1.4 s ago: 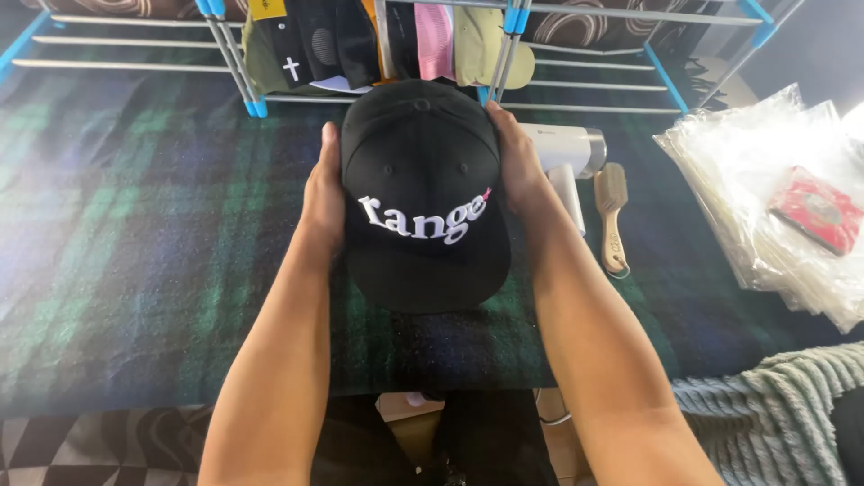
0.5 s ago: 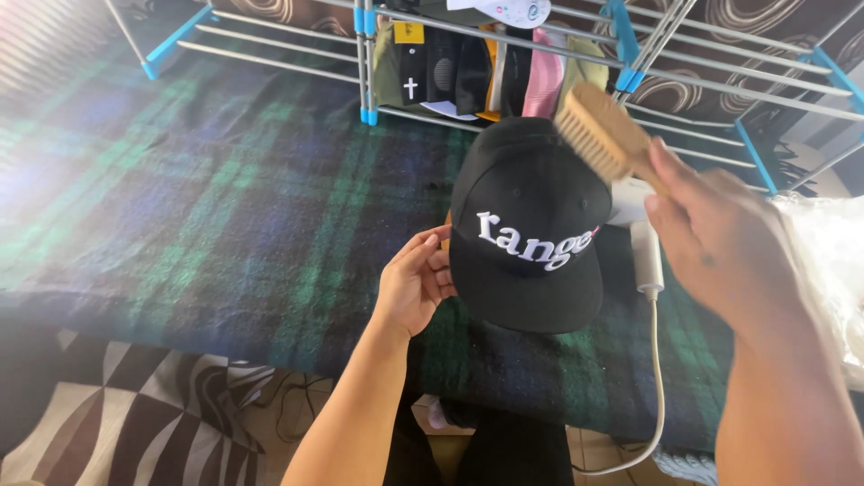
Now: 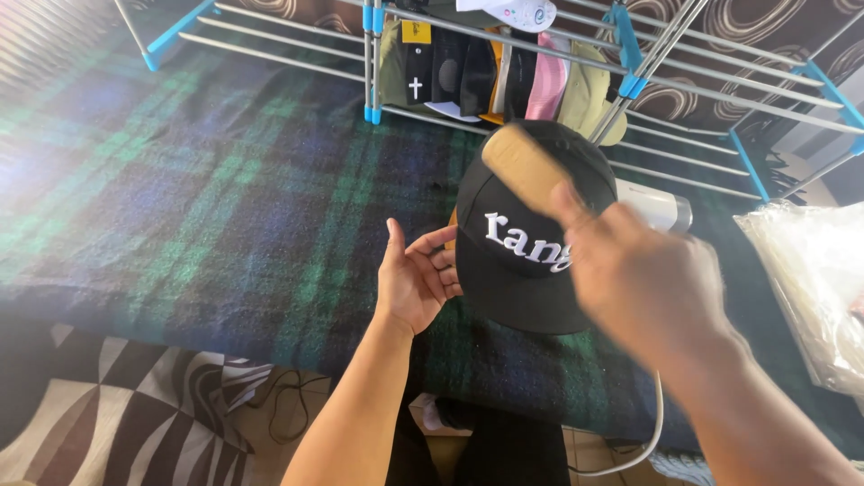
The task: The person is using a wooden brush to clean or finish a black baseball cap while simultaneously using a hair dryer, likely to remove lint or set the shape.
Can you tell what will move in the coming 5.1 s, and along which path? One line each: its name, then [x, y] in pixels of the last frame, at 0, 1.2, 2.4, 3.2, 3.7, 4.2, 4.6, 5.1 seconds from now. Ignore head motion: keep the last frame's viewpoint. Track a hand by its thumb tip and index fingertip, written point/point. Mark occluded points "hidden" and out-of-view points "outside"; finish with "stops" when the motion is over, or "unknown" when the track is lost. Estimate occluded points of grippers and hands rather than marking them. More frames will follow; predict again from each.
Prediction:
wooden brush: [540, 180] [465, 159] [586, 178] [558, 313] [585, 321] [589, 216] [624, 189] [646, 179]
left hand: [389, 221]/[458, 232] [373, 223]/[434, 247] [455, 250]/[455, 228] [446, 250]/[449, 239] stops
right hand: [582, 238]/[566, 183] [504, 191]/[503, 176] [612, 236]/[610, 189] [591, 357]/[582, 330] [616, 366]/[610, 349] [599, 277]/[597, 246] [633, 247]/[640, 219] [654, 219]/[653, 197]

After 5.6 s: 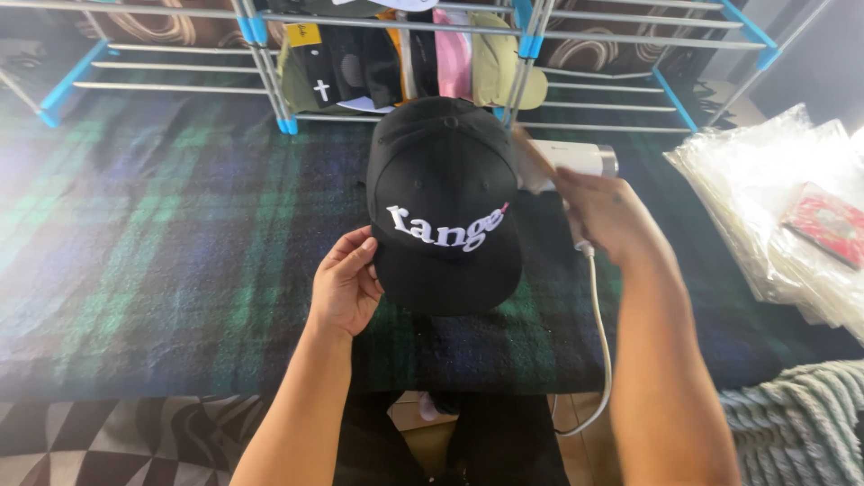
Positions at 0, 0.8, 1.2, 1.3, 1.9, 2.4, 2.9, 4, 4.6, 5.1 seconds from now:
wooden brush: [540, 163] [546, 209] [532, 221] [540, 219] [528, 138] [531, 188] [517, 266] [550, 263] [379, 332] [494, 259]
left hand: [366, 245]/[370, 235] [368, 245]/[370, 234] [367, 244]/[371, 232] [368, 244]/[370, 232] [368, 245]/[372, 233] [368, 244]/[372, 233] [367, 245]/[370, 234] [367, 239]/[379, 237] [303, 302]/[383, 270] [390, 286]/[401, 280]
right hand: [567, 181]/[553, 167] [560, 254]/[558, 225] [541, 263]/[539, 241] [556, 260]/[554, 237] [549, 177]/[545, 156] [544, 213]/[540, 196] [555, 280]/[546, 262] [593, 292]/[589, 265] [418, 348]/[406, 321] [537, 261]/[555, 254]

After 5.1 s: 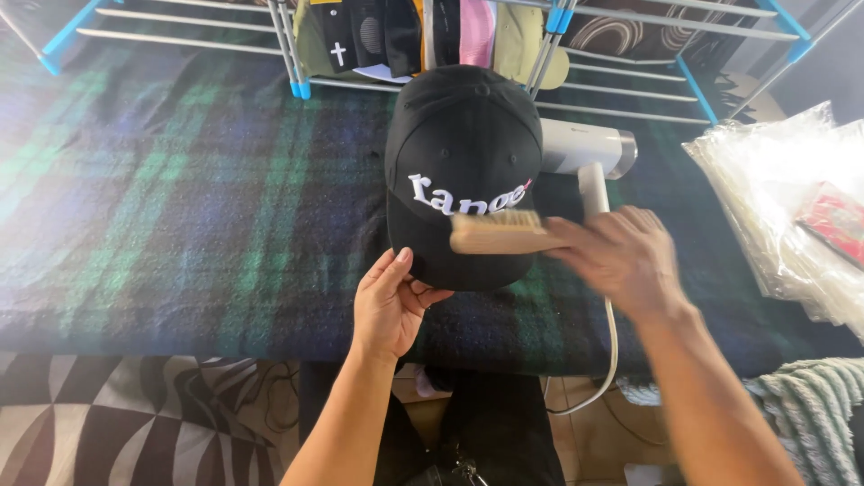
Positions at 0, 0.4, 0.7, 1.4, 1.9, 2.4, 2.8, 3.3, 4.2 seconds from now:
wooden brush: [510, 235] [417, 237] [466, 207] [543, 224] [635, 166] [569, 140] [561, 141] [558, 188] [547, 168]
left hand: [402, 256]/[415, 251] [420, 276]/[420, 247] [419, 277]/[418, 250] [421, 276]/[418, 251] [423, 273]/[427, 250] [420, 276]/[417, 252] [418, 279]/[415, 251] [412, 280]/[382, 232] [410, 281]/[381, 232]
right hand: [554, 240]/[573, 234] [462, 252]/[463, 242] [515, 229]/[516, 214] [571, 239]/[577, 215] [661, 204]/[657, 202] [597, 164]/[594, 172] [585, 190]/[573, 169] [572, 228]/[569, 210] [563, 194]/[553, 185]

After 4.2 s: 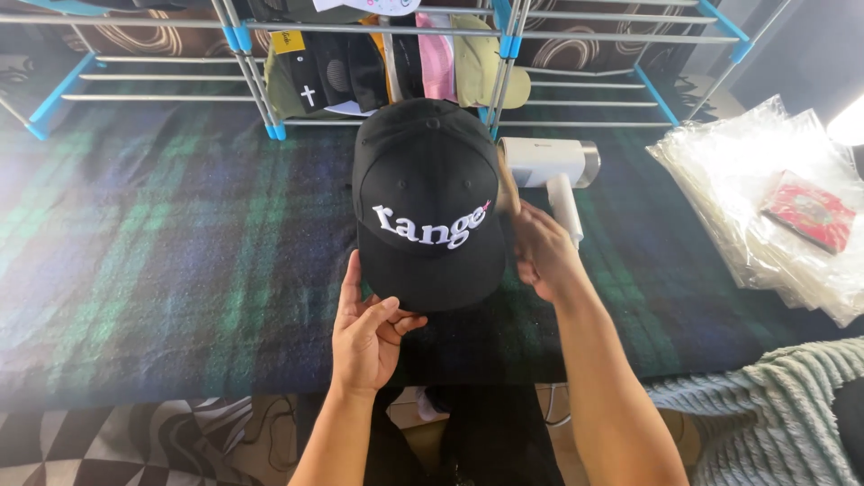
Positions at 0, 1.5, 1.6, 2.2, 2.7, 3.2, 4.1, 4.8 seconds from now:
wooden brush: [508, 186] [372, 228] [349, 200] [335, 182] [353, 120] [348, 164] [342, 172] [339, 166]
left hand: [387, 308]/[355, 262] [425, 287]/[430, 277] [383, 253]/[399, 262] [306, 196]/[307, 217] [329, 141]/[335, 124] [352, 210]/[324, 177] [342, 215]/[324, 182] [337, 215]/[313, 178]
right hand: [524, 211]/[516, 202] [423, 316]/[432, 272] [409, 310]/[401, 267] [491, 202]/[487, 193] [488, 199]/[476, 198] [486, 207]/[474, 203] [488, 221]/[479, 204] [503, 228]/[493, 212]

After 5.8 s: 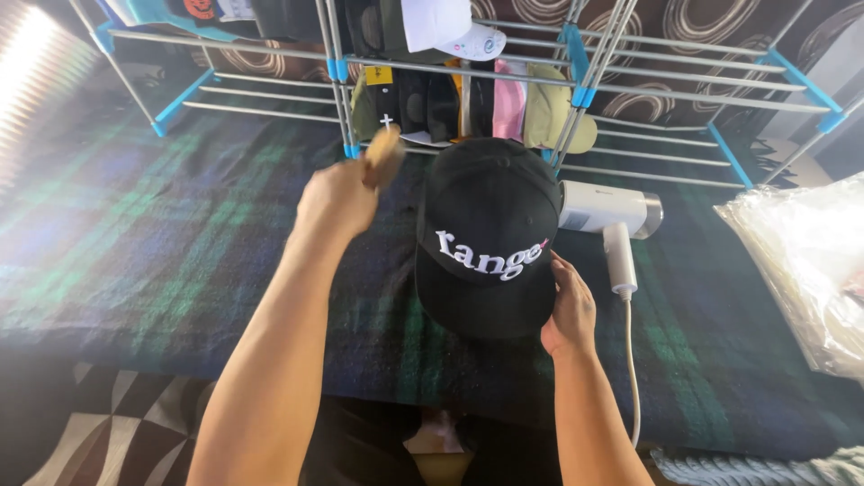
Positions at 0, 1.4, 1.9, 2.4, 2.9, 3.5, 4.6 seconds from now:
wooden brush: [379, 161] [403, 233] [453, 154] [437, 177] [402, 270] [562, 336] [481, 299]
left hand: [374, 180]/[374, 183] [399, 261]/[390, 236] [438, 184]/[452, 164] [422, 228]/[423, 188] [379, 299]/[384, 275] [532, 365]/[543, 325] [417, 307]/[430, 305]
right hand: [555, 266]/[546, 252] [559, 268]/[548, 256] [558, 266]/[546, 254] [561, 269]/[551, 256] [560, 266]/[546, 258] [602, 285]/[598, 285] [525, 335]/[507, 300]

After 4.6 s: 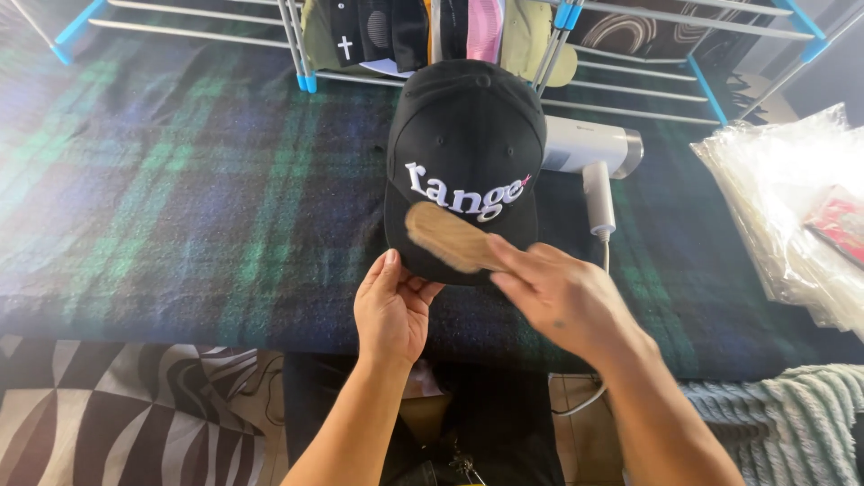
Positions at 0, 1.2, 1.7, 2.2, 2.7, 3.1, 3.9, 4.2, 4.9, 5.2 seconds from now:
wooden brush: [459, 242] [552, 160] [555, 101] [554, 152] [579, 197] [458, 232] [607, 180] [545, 213] [530, 232] [509, 221]
right hand: [505, 277]/[487, 241] [556, 211]/[565, 185] [571, 142]/[567, 126] [569, 202]/[577, 174] [589, 244]/[596, 217] [515, 253]/[494, 252] [631, 209]/[641, 179] [591, 225]/[586, 211] [571, 237]/[563, 217] [553, 241]/[552, 219]

